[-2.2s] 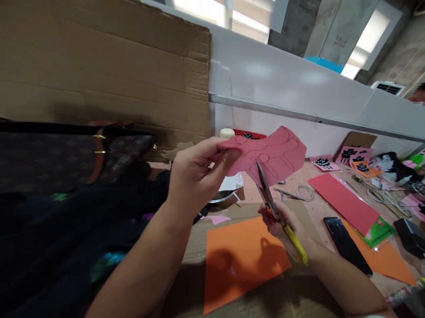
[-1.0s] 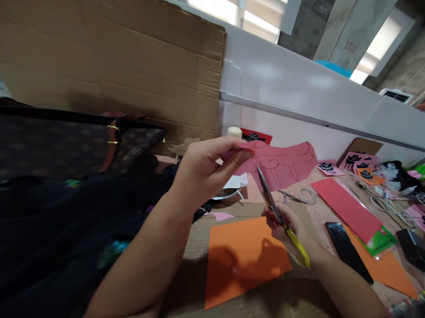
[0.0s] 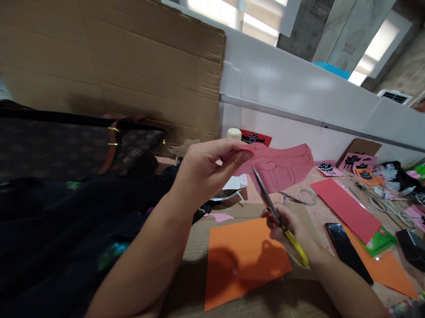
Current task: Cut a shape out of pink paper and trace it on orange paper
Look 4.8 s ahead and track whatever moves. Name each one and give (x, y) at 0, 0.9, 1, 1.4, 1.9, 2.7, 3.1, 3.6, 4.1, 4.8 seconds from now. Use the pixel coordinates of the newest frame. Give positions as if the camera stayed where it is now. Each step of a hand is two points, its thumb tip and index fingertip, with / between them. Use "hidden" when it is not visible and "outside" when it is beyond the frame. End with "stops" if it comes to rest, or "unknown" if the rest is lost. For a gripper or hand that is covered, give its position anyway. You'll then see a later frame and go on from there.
pink paper with drawn outline: (275, 165) (275, 165) (274, 165) (274, 165) (274, 165) (274, 165) (274, 165) (291, 170) (304, 187) (307, 187)
scissors with yellow and red handles: (272, 208) (272, 208) (272, 208) (272, 209) (272, 208) (272, 209) (272, 209) (282, 204) (293, 217) (295, 216)
left hand: (253, 154)/(254, 155) (251, 154)/(253, 156) (253, 154)/(253, 156) (254, 154)/(253, 156) (254, 154)/(253, 156) (255, 154)/(253, 157) (255, 153)/(253, 156) (273, 161)/(270, 167) (286, 180)/(287, 182) (288, 188)/(284, 183)
right hand: (262, 235)/(262, 219) (262, 233)/(261, 219) (263, 233)/(262, 220) (264, 234)/(262, 220) (263, 232)/(261, 219) (262, 232)/(260, 220) (262, 233)/(261, 220) (281, 227)/(268, 215) (291, 240)/(278, 225) (290, 238)/(279, 223)

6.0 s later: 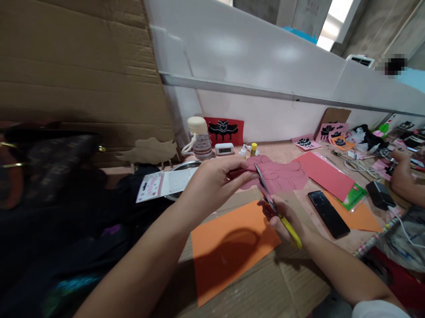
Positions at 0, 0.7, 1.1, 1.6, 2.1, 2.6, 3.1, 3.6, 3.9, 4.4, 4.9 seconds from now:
pink paper with drawn outline: (272, 174) (272, 174) (262, 158) stops
left hand: (256, 173)/(255, 180) (255, 173)/(252, 181) (258, 179)/(240, 195) (257, 179)/(240, 194) (257, 179)/(241, 195) (257, 180)/(243, 194) (255, 177)/(242, 192) (252, 175)/(241, 190) (252, 176)/(238, 190) stops
right hand: (266, 221)/(261, 208) (268, 221)/(259, 207) (274, 216)/(260, 204) (272, 218)/(260, 204) (273, 216)/(262, 204) (274, 217)/(262, 204) (273, 216)/(261, 205) (273, 217)/(261, 205) (272, 217)/(261, 205) stops

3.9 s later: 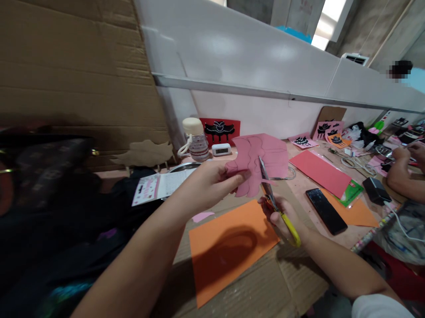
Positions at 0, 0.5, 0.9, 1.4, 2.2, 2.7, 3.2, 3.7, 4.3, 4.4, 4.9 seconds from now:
pink paper with drawn outline: (257, 160) (256, 158) (256, 159) (254, 160) (253, 159) (250, 161) (247, 164) stops

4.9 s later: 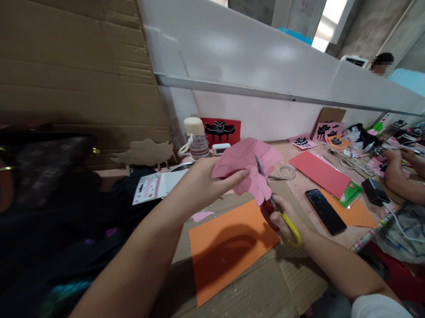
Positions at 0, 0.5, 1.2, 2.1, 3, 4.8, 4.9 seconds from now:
pink paper with drawn outline: (248, 165) (247, 165) (247, 166) (247, 166) (246, 166) (259, 184) (259, 184)
scissors with yellow and red handles: (271, 196) (271, 196) (271, 197) (270, 197) (267, 195) hidden (276, 205)
left hand: (248, 173)/(234, 184) (247, 174)/(237, 183) (247, 174)/(239, 181) (246, 174)/(236, 181) (242, 164)/(238, 162) (254, 178)/(237, 193) (254, 179)/(238, 194)

